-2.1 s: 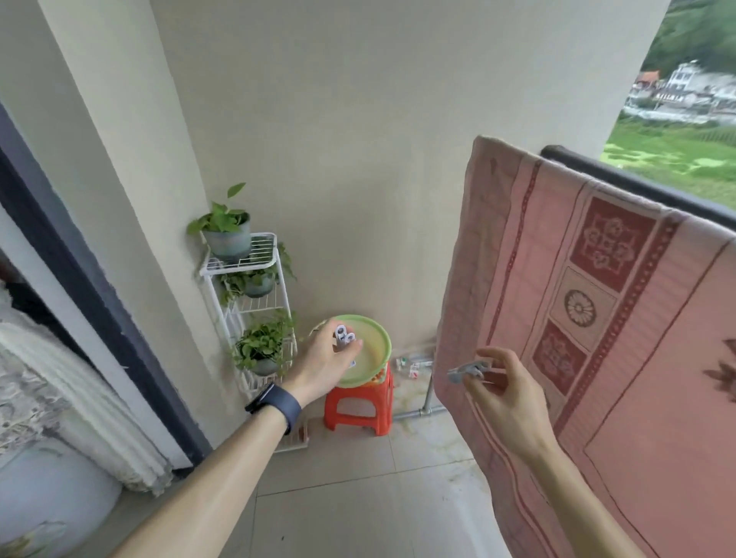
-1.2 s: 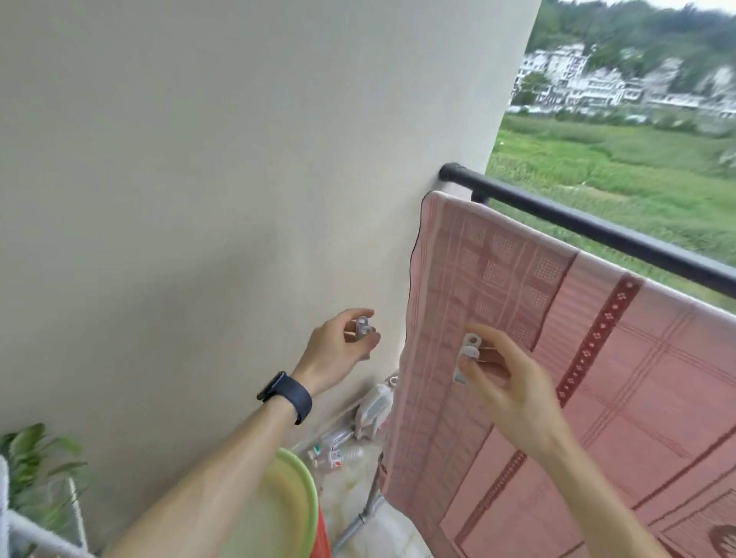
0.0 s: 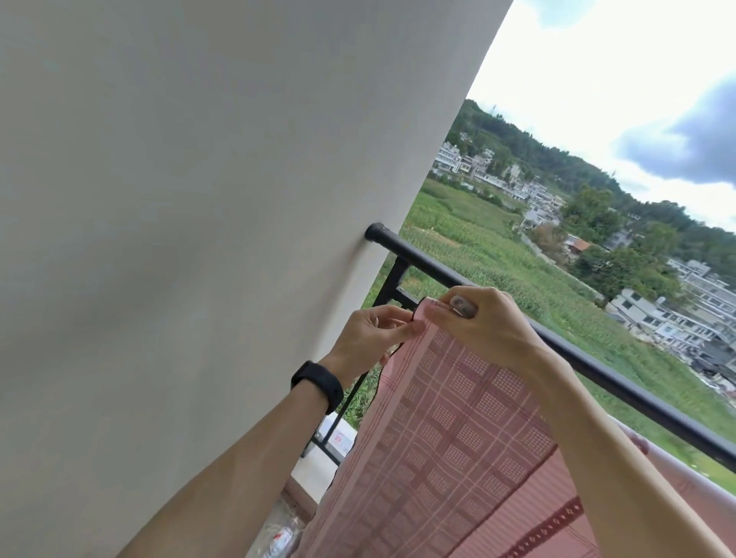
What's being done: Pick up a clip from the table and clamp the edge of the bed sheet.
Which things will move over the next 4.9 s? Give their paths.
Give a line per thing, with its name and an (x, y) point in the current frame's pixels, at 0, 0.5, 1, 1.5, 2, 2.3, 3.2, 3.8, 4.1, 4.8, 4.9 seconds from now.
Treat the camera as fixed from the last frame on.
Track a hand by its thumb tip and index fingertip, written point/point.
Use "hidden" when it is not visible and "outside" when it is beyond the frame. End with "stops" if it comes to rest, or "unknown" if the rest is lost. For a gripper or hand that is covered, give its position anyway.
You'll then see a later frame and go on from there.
grey plastic clothes clip: (462, 306) (466, 264) (451, 262) (445, 270) (408, 286) (406, 301) (416, 309) (416, 309) (416, 309) hidden hidden
grey plastic clothes clip: hidden hidden hidden hidden hidden hidden (327, 373) (283, 542) outside outside outside
left hand: (419, 325)/(415, 324) (425, 315)/(424, 313) (426, 306)/(424, 308) (418, 319)/(422, 314) (417, 321)/(415, 324) (418, 321)/(417, 326) (325, 352)/(344, 346) (290, 515)/(292, 512) outside outside outside/(265, 550)
right hand: (429, 304)/(434, 316) (454, 259)/(462, 241) (445, 256)/(455, 238) (439, 254)/(442, 240) (388, 265)/(391, 254) (385, 281)/(384, 274) (389, 337)/(386, 320) (285, 545)/(284, 536) outside outside outside/(282, 556)

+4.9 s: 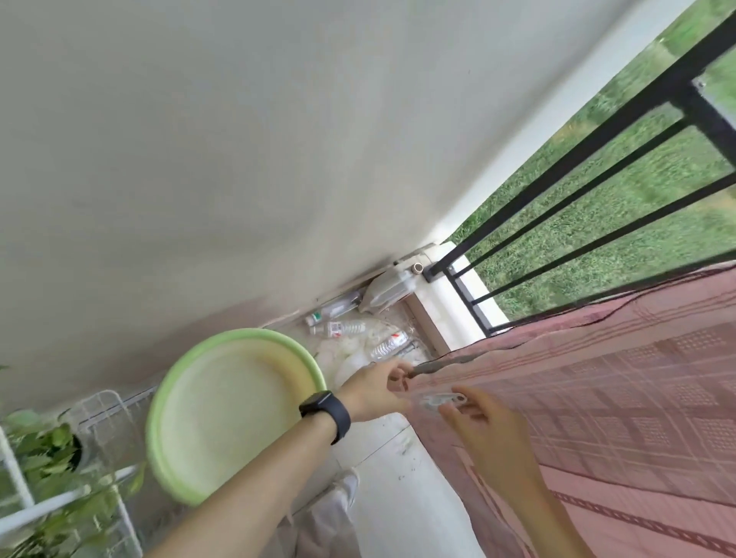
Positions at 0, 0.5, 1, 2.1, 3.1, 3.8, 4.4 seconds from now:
grey plastic clothes clip: (443, 400) (477, 387) (460, 382) hidden hidden hidden hidden
left hand: (414, 404)/(415, 370) (455, 372)/(460, 359) (451, 368)/(454, 359) (417, 364)/(425, 366) (402, 374)/(409, 355) (406, 367)/(408, 366) (405, 364)/(415, 358)
right hand: (442, 408)/(443, 394) (474, 401)/(481, 367) (460, 397)/(460, 368) (433, 367)/(449, 363) (418, 371)/(421, 373) (413, 372)/(419, 370) (406, 374)/(411, 369)

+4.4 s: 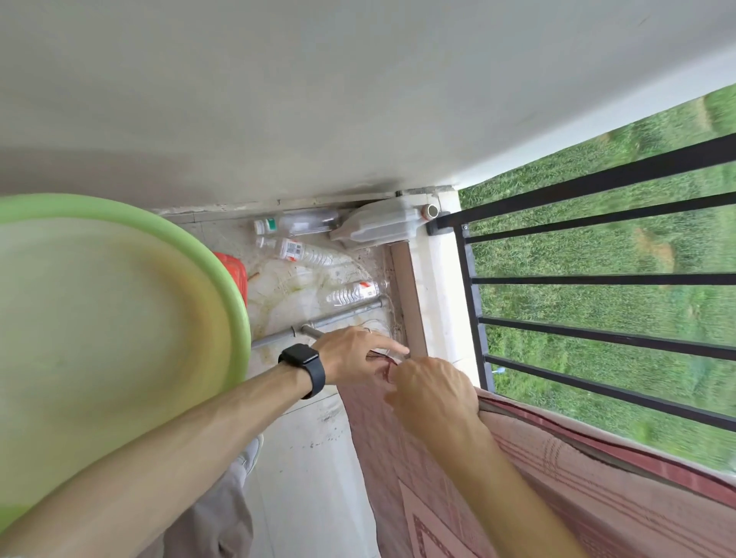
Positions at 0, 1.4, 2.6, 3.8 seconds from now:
left hand: (389, 359)/(407, 354) (385, 350)/(382, 351) (379, 356)/(388, 361) unknown
right hand: (390, 384)/(399, 375) (381, 333)/(393, 326) (392, 349)/(405, 338) unknown

